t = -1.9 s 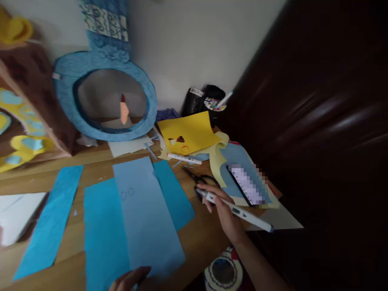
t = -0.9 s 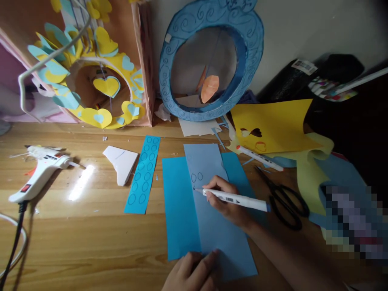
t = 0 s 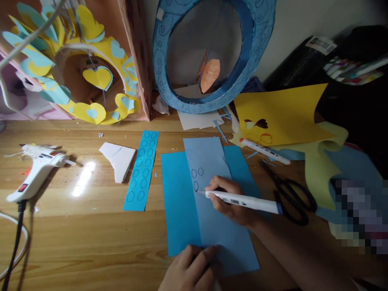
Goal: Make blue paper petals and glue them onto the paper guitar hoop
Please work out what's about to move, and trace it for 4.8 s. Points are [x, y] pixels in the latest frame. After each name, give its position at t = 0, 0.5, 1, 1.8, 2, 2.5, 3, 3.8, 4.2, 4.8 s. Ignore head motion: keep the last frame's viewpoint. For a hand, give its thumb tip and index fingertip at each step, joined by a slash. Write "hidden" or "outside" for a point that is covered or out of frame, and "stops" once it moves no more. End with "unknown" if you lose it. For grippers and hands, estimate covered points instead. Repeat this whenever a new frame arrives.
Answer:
white marker with blue end: [242, 200] [247, 195] [249, 195] [250, 217] [246, 218] [249, 218] [260, 214] [257, 213] [261, 218] [256, 244]
left hand: [220, 285]/[219, 265] [222, 288]/[219, 265] [223, 287]/[220, 263] outside/[222, 267] outside/[223, 268] outside/[226, 267] outside/[226, 268] outside/[225, 269] stops
right hand: [210, 194]/[213, 197] [213, 186]/[217, 191] [216, 183]/[219, 187] [214, 205]/[214, 203] [211, 209]/[212, 207] [214, 205]/[213, 202] [221, 203]/[222, 203] [220, 200]/[222, 200] [221, 205]/[225, 210] [217, 226]/[217, 222]

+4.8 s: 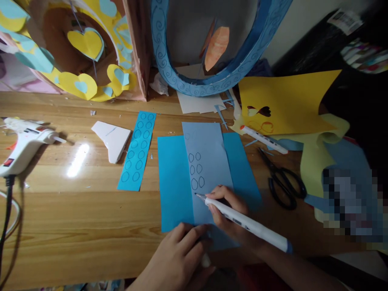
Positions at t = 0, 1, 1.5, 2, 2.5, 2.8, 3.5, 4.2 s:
white marker with blue end: [246, 223] [254, 225] [257, 219] [262, 219] [267, 233] [252, 239] [255, 246] [263, 243]
white marker cap: [206, 260] [205, 260] [205, 259] [206, 260] [207, 269] [208, 275] [210, 290] [209, 289]
left hand: [210, 263]/[214, 245] [210, 263]/[215, 245] [210, 262]/[215, 244] [209, 262]/[215, 248] outside/[222, 270] outside/[222, 272] outside/[221, 270] outside/[221, 268]
right hand: [209, 207]/[210, 203] [215, 208]/[219, 212] [217, 204]/[221, 209] [221, 200]/[224, 205] [222, 214]/[223, 214] [212, 221]/[213, 219] [214, 223]/[215, 223] [220, 222]/[222, 224]

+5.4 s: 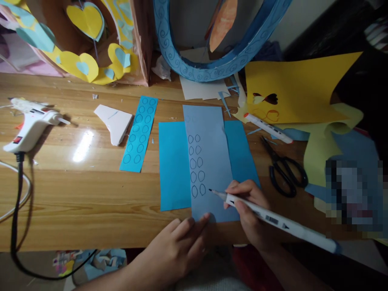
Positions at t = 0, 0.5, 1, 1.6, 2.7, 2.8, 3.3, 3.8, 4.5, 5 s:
white marker with blue end: [278, 221] [251, 214] [251, 215] [254, 215] [260, 212] [264, 210] [266, 214] [262, 218] [270, 236] [281, 251]
left hand: [201, 246]/[205, 233] [199, 241]/[198, 233] [198, 242]/[203, 230] [199, 245]/[202, 234] [198, 244]/[205, 231] [198, 244]/[204, 232] [199, 244]/[204, 233] [198, 243]/[205, 232] [206, 246]/[198, 223] unknown
right hand: [233, 198]/[229, 196] [212, 199]/[214, 200] [212, 204]/[217, 211] [214, 199]/[218, 204] [220, 199]/[225, 208] [223, 196]/[227, 205] [224, 193]/[226, 202] [220, 201]/[226, 211] [235, 230]/[230, 226] [230, 251]/[228, 239]

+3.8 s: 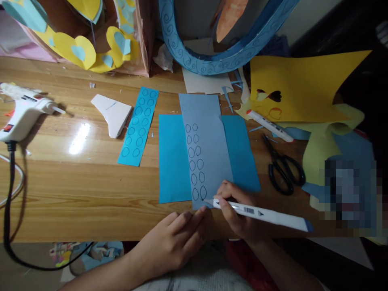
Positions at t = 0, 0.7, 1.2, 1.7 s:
white marker with blue end: [261, 214] [270, 232] [279, 247] [290, 221]
left hand: [196, 237]/[203, 226] [205, 241]/[197, 218] unknown
right hand: [219, 197]/[225, 206] [235, 226]/[230, 221] [228, 246]/[226, 234] [275, 215]/[271, 217]

